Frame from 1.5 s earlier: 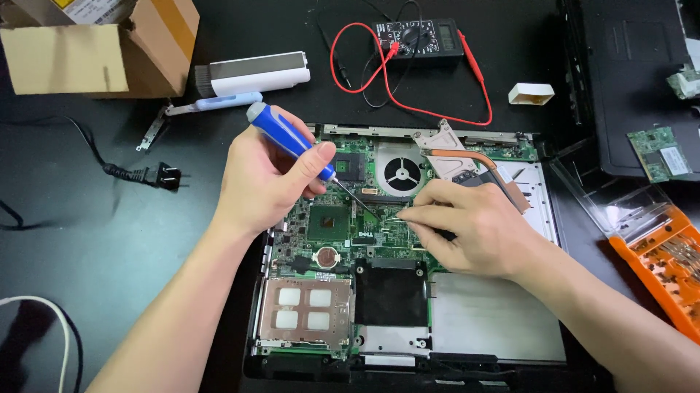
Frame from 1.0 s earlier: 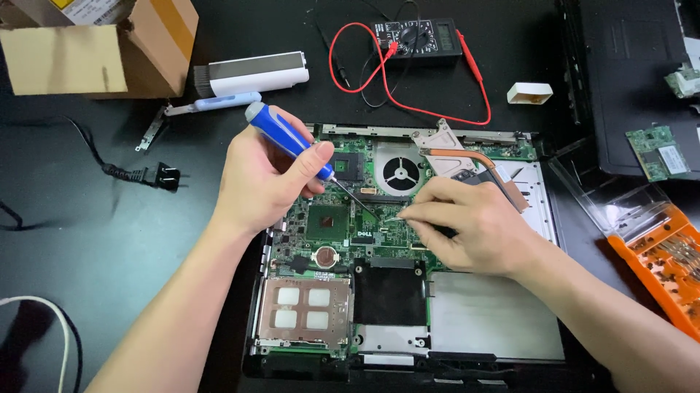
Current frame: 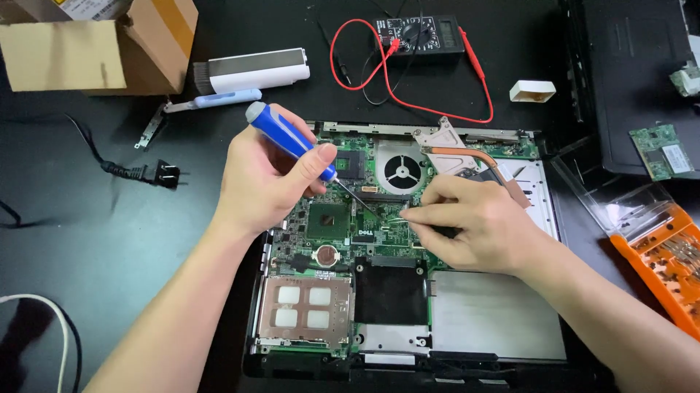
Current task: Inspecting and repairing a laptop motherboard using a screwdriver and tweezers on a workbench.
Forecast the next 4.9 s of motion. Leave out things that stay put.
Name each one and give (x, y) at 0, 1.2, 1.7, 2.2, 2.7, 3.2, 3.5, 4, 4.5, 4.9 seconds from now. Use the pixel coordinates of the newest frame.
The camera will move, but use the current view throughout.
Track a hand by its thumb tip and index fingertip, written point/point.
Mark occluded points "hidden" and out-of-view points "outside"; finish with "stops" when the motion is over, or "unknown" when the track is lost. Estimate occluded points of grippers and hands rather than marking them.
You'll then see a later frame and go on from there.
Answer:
left hand: (330, 149)/(314, 143) (330, 148)/(311, 142) (329, 148)/(313, 142) (320, 138)/(307, 139) (302, 123)/(297, 128) (301, 127)/(299, 129) (301, 127)/(300, 131) (302, 129)/(301, 133) (308, 131)/(303, 135) (308, 129)/(304, 134)

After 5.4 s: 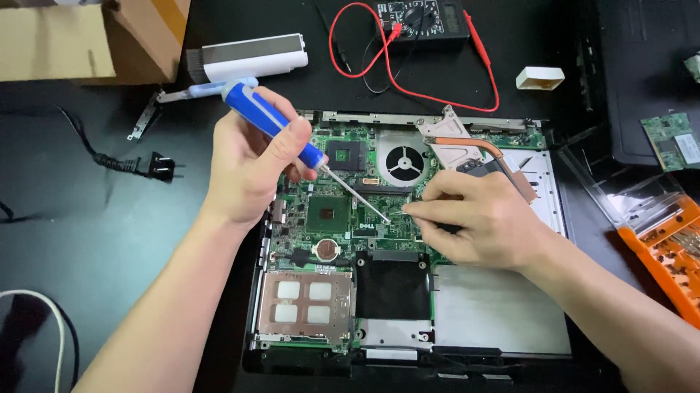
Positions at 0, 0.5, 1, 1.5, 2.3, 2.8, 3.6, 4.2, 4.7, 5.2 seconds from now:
metal tweezers: (434, 213) (431, 214) (430, 213) (429, 214) (429, 213) (464, 179) (492, 220) (449, 216) (443, 216) (443, 215)
left hand: (303, 120)/(302, 124) (306, 118)/(302, 124) (309, 121)/(306, 121) (306, 120)/(304, 122) (307, 120)/(304, 122) (308, 121)/(305, 122) (312, 128)/(301, 125) stops
right hand: (420, 210)/(412, 217) (417, 214)/(410, 218) (414, 213)/(406, 215) (414, 213)/(407, 217) (414, 212)/(406, 217) (447, 190)/(442, 180) (490, 223)/(479, 224) (424, 226)/(422, 214) (430, 210)/(419, 216) (414, 220)/(417, 214)

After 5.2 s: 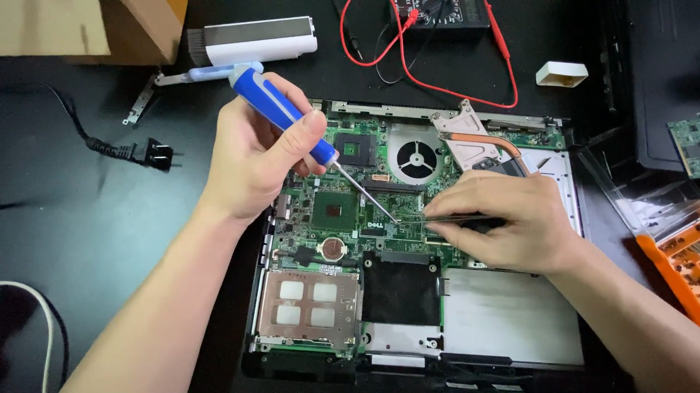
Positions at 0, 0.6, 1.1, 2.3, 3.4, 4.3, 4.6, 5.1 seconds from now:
metal tweezers: (459, 218) (470, 194) (477, 199) (447, 216) (446, 222) (444, 222) hidden hidden
right hand: (427, 223)/(432, 217) (458, 196)/(478, 183) (471, 192)/(494, 174) (427, 222)/(437, 226) (432, 217)/(420, 230) (432, 217)/(418, 231) (426, 209)/(422, 227) (432, 212)/(421, 227)

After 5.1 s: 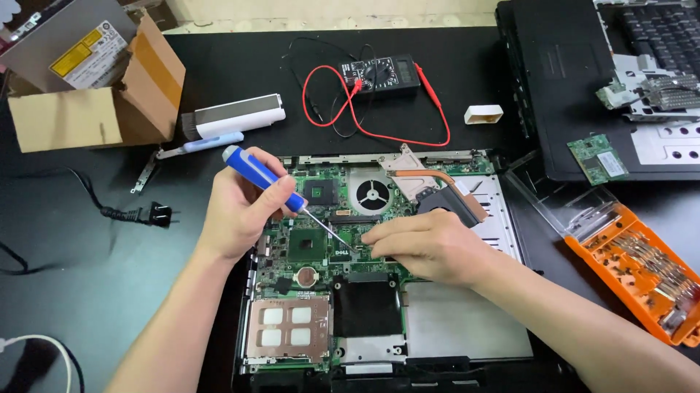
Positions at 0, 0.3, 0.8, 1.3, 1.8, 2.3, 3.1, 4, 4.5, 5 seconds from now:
metal tweezers: hidden hidden hidden (408, 211) (402, 209) (389, 227) (387, 227) (391, 220) (389, 228) (395, 213)
left hand: (295, 176)/(289, 178) (295, 177)/(289, 179) (296, 177)/(292, 178) (296, 177)/(292, 178) (296, 180)/(291, 179) (298, 179)/(293, 178) (299, 186)/(290, 182) stops
right hand: (386, 243)/(377, 256) (386, 245)/(380, 260) (385, 237)/(375, 250) (388, 215)/(372, 212) (388, 212)/(393, 196) (376, 229)/(373, 223) (380, 229)/(373, 232) (386, 220)/(377, 228) (379, 228)/(371, 233) (393, 214)/(381, 221)

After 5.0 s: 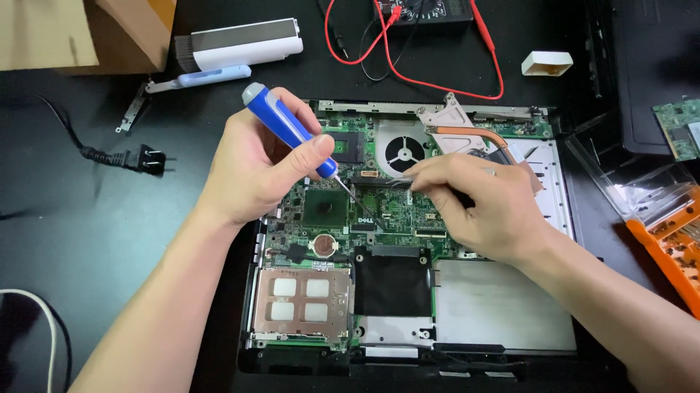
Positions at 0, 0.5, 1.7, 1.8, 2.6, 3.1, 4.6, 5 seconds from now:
blue-handled screwdriver: (307, 150) (310, 152) (311, 153) (312, 153) (315, 154) (316, 155) (319, 158) (320, 159)
metal tweezers: (437, 179) (432, 194) (434, 193) (433, 194) (434, 184) (432, 195) stops
left hand: (332, 140)/(318, 136) (335, 147)/(320, 139) (336, 147)/(320, 139) (336, 149)/(320, 139) (338, 151)/(324, 144) (339, 151)/(322, 144) (345, 157)/(325, 151) (345, 159)/(327, 152)
right hand: (433, 181)/(419, 188) (419, 196)/(409, 200) (425, 194)/(412, 201) (420, 198)/(410, 204) (428, 187)/(413, 189) (419, 199)/(412, 206) stops

